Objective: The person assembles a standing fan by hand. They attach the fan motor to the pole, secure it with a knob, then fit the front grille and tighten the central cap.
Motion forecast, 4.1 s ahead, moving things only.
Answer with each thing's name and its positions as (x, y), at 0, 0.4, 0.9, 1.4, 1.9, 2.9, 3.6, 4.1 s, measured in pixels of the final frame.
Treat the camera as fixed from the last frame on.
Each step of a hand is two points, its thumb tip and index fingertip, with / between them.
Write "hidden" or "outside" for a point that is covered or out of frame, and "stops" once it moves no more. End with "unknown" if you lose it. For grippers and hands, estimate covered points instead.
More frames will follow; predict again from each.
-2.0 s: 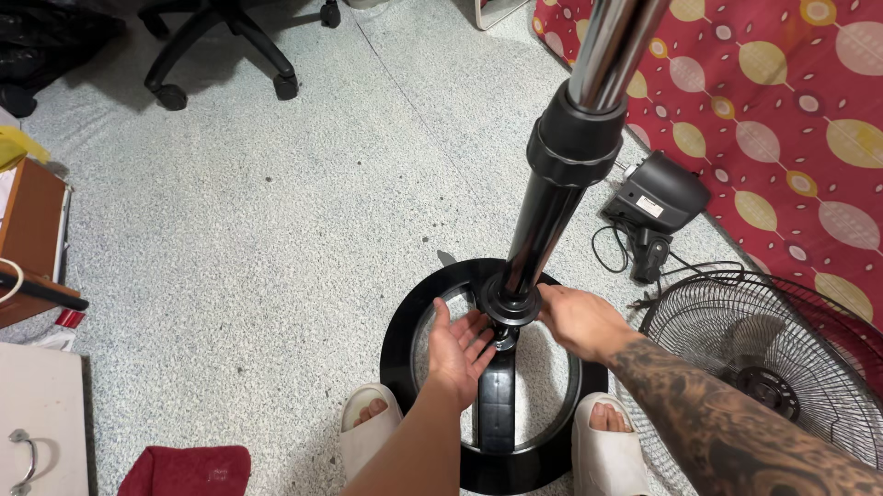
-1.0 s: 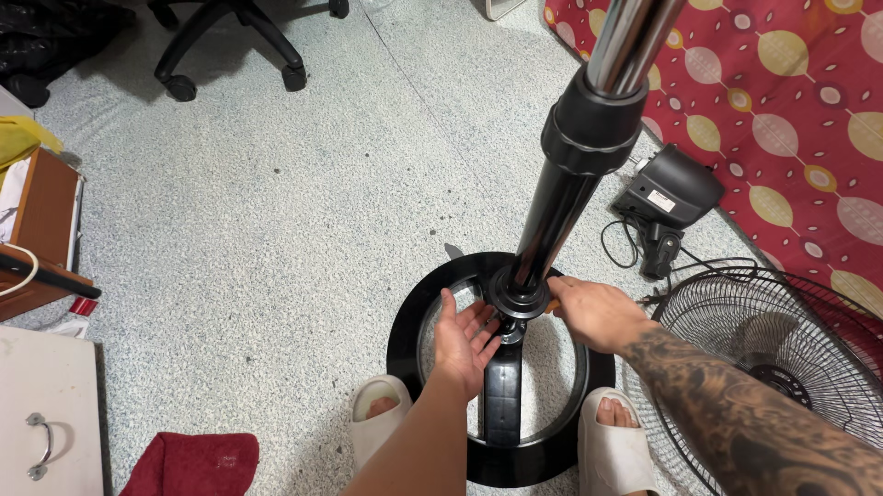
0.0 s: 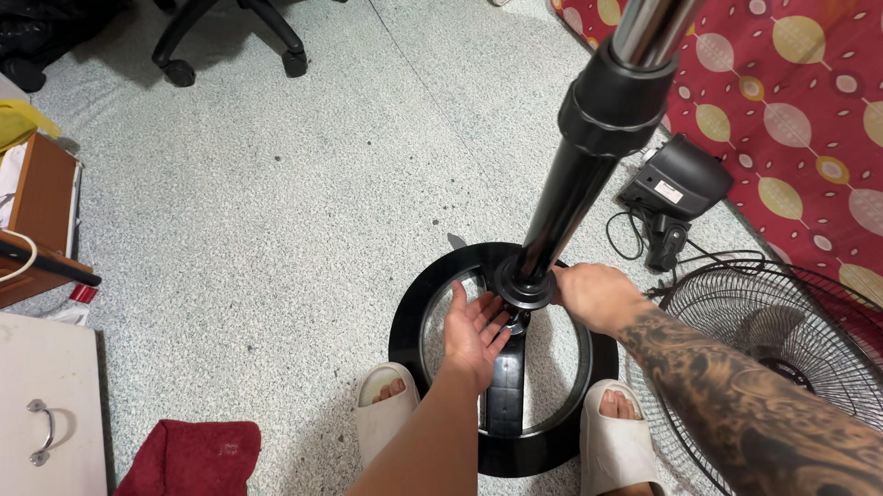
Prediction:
right hand: (562, 287)/(558, 274) (559, 290)/(553, 279) (558, 302)/(549, 290) (557, 291)/(561, 285) (559, 298)/(556, 292) (559, 304)/(557, 290) (560, 307)/(556, 305) (550, 305)/(551, 302)

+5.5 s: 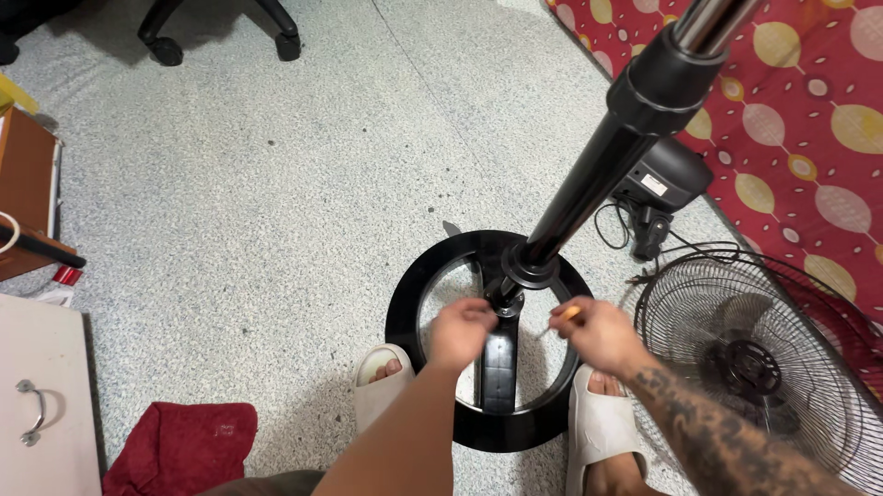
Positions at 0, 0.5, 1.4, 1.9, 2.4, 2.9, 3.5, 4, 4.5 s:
small orange-handled screwdriver: (564, 317) (507, 316) (472, 268) (474, 268) (473, 269) (478, 269) (488, 267) (486, 273) (484, 274)
left hand: (493, 318)/(488, 305) (502, 324)/(500, 312) (476, 271)/(473, 258) (476, 274)/(477, 260) (474, 275)/(475, 260) (480, 273)/(479, 260) (483, 276)/(493, 260) (481, 279)/(490, 265) (481, 281)/(484, 265)
right hand: (554, 322)/(556, 318) (507, 318)/(499, 333) (574, 271)/(557, 298) (597, 262)/(572, 290) (592, 264)/(569, 293) (586, 265)/(565, 293) (579, 267)/(560, 295) (592, 272)/(572, 289) (624, 300)/(585, 306)

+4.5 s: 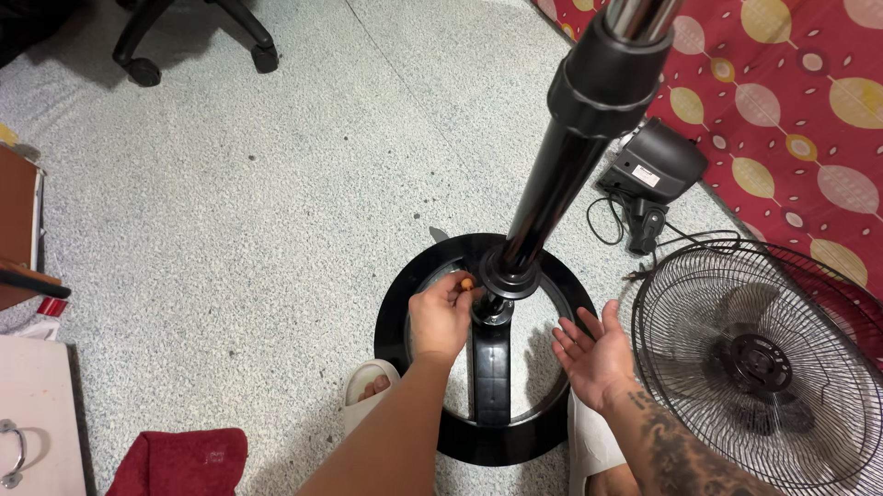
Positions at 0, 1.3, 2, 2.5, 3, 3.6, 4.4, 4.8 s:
left hand: (465, 292)/(467, 275) (467, 286)/(471, 270) (465, 288)/(471, 271) (467, 283)/(476, 265) stops
right hand: (617, 303)/(578, 310) (615, 308)/(582, 316) (615, 307)/(584, 317) (606, 308)/(577, 317) (596, 305)/(569, 315) (582, 298)/(552, 308) (584, 291)/(544, 298) (584, 292)/(544, 299)

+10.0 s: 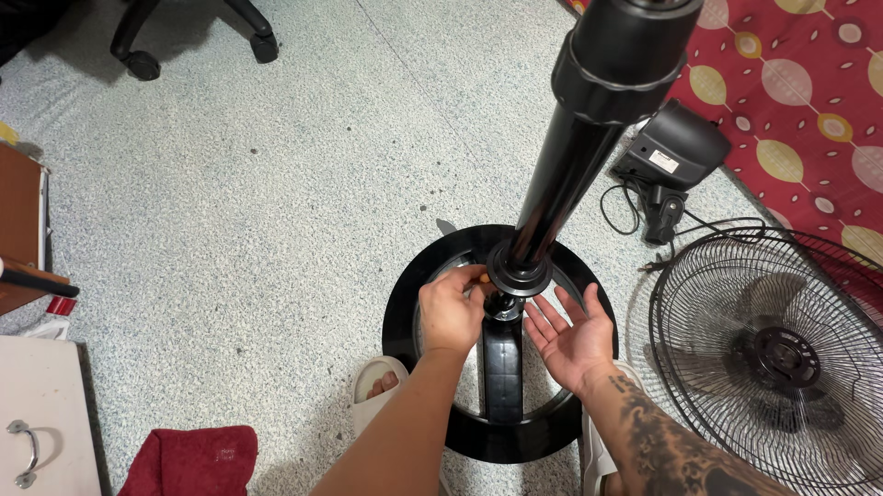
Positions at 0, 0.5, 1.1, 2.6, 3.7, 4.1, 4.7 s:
small orange-handled screwdriver: (484, 280) (484, 280) (470, 288) (552, 306) (544, 307) (544, 302) (541, 309)
left hand: (474, 285)/(482, 269) (473, 284)/(482, 267) (481, 294)/(468, 285) (427, 200)/(451, 224) (406, 220)/(458, 261) stops
right hand: (595, 282)/(554, 289) (595, 284)/(555, 290) (538, 304)/(520, 319) (541, 317)/(550, 304) (529, 315)/(540, 307) (529, 311)/(539, 300) (526, 316)/(536, 308)

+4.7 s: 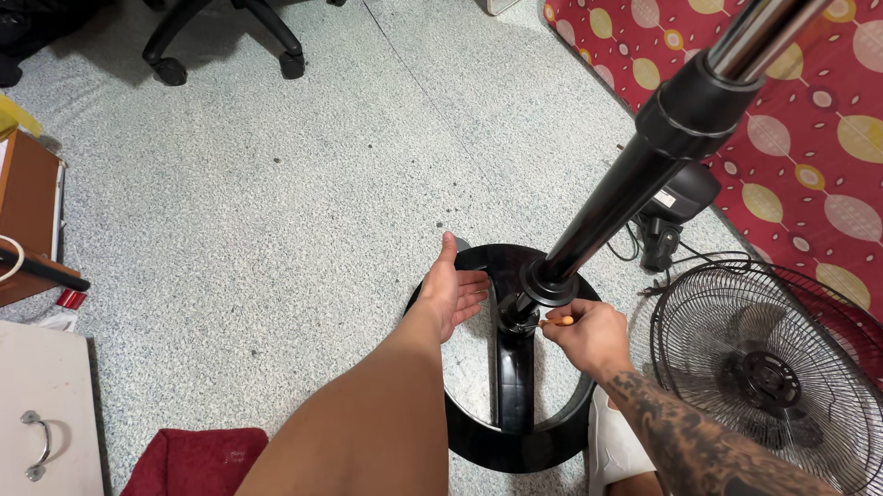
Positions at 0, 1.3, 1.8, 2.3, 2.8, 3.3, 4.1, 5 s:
left hand: (446, 234)/(482, 276) (461, 237)/(489, 277) (466, 239)/(492, 277) (466, 240)/(491, 278) (478, 244)/(498, 280) (484, 250)/(498, 281) stops
right hand: (545, 327)/(554, 320) (550, 322)/(554, 307) (542, 317)/(568, 323) (546, 316)/(569, 322) (547, 316)/(567, 317) (565, 325)/(558, 311) (551, 318)/(553, 320) (559, 316)/(558, 315)

